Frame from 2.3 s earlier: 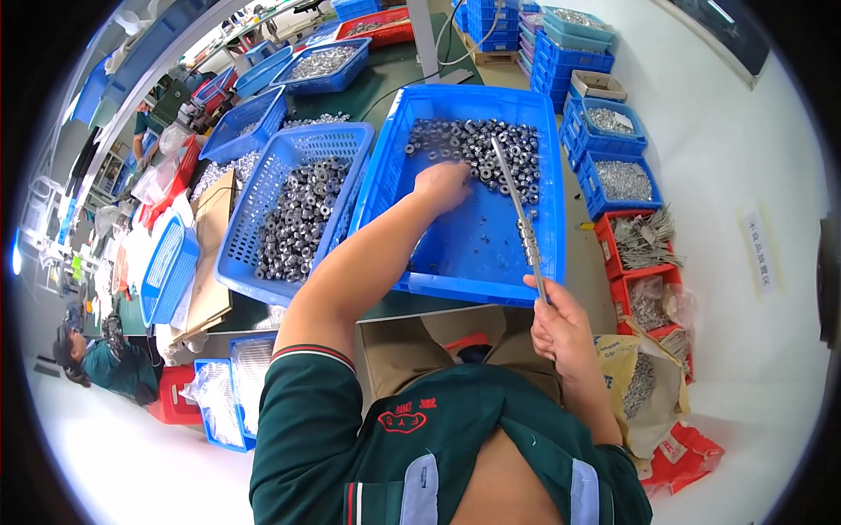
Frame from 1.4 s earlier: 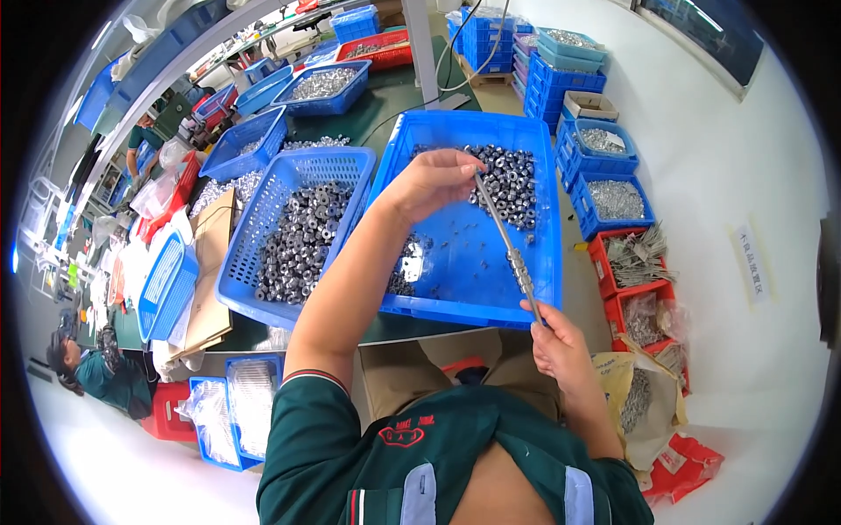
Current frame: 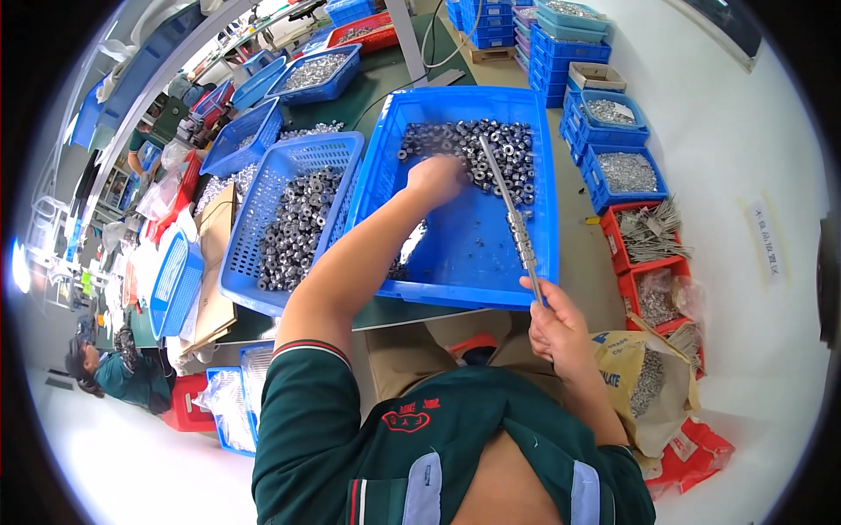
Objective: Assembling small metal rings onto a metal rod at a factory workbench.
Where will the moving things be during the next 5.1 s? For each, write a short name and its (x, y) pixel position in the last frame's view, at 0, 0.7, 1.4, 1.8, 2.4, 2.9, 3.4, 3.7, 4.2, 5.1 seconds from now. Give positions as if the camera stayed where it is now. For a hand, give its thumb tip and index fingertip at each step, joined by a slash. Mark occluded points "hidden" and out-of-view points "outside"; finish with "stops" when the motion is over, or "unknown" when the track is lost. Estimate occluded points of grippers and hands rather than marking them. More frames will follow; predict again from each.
small metal ring: hidden hidden hidden (473, 137) (484, 150) (518, 203) hidden hidden hidden hidden
small metal ring: hidden hidden hidden hidden hidden hidden hidden hidden (482, 142) (512, 188)
left hand: (462, 184)/(459, 178) (465, 183)/(465, 179) (462, 193)/(463, 185) (456, 123)/(464, 125) (470, 138)/(483, 137) (512, 199)/(527, 190) (478, 180)/(485, 171) (466, 191)/(470, 185) (467, 130)/(471, 128) (500, 171)/(511, 176)

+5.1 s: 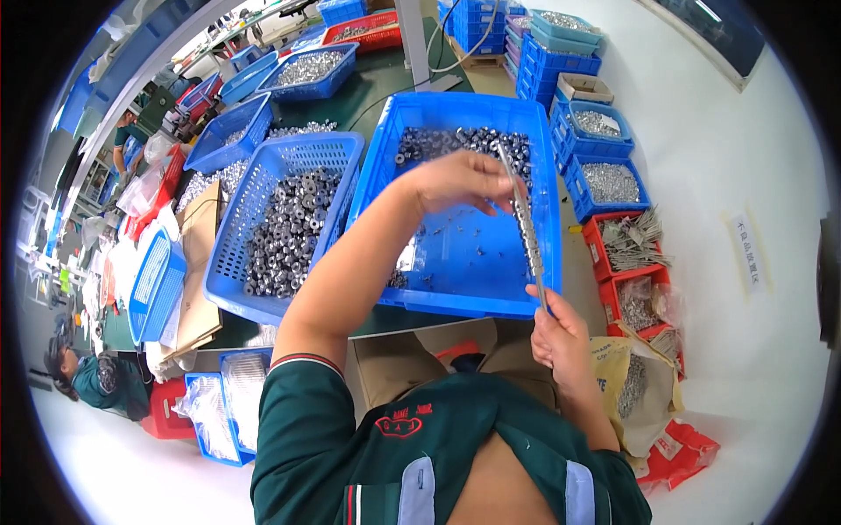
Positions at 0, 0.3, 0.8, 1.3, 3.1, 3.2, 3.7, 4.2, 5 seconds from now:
small metal ring: hidden hidden hidden hidden hidden hidden (492, 151) (510, 183) hidden
left hand: (508, 182)/(517, 187) (472, 187)/(473, 177) (471, 186)/(467, 177) (481, 140)/(492, 144) (464, 217)/(467, 207) (465, 209)/(466, 202) (479, 138)/(487, 140) (504, 177)/(512, 174) (480, 207)/(485, 197)

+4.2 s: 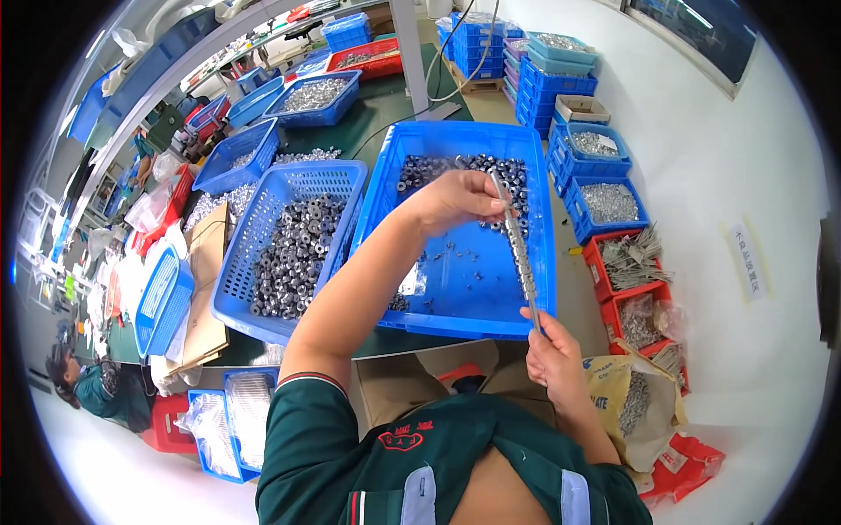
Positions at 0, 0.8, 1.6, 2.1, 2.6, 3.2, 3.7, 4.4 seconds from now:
small metal ring: hidden hidden (493, 180) (504, 200) hidden hidden hidden hidden
small metal ring: hidden hidden hidden hidden hidden (480, 187) (489, 174) (503, 187)
left hand: (499, 202)/(507, 199) (479, 231)/(484, 222) (486, 165)/(498, 172) (496, 188)/(509, 197) (481, 209)/(485, 199) (480, 183)/(478, 192) (480, 166)/(488, 167) (493, 180)/(505, 187)

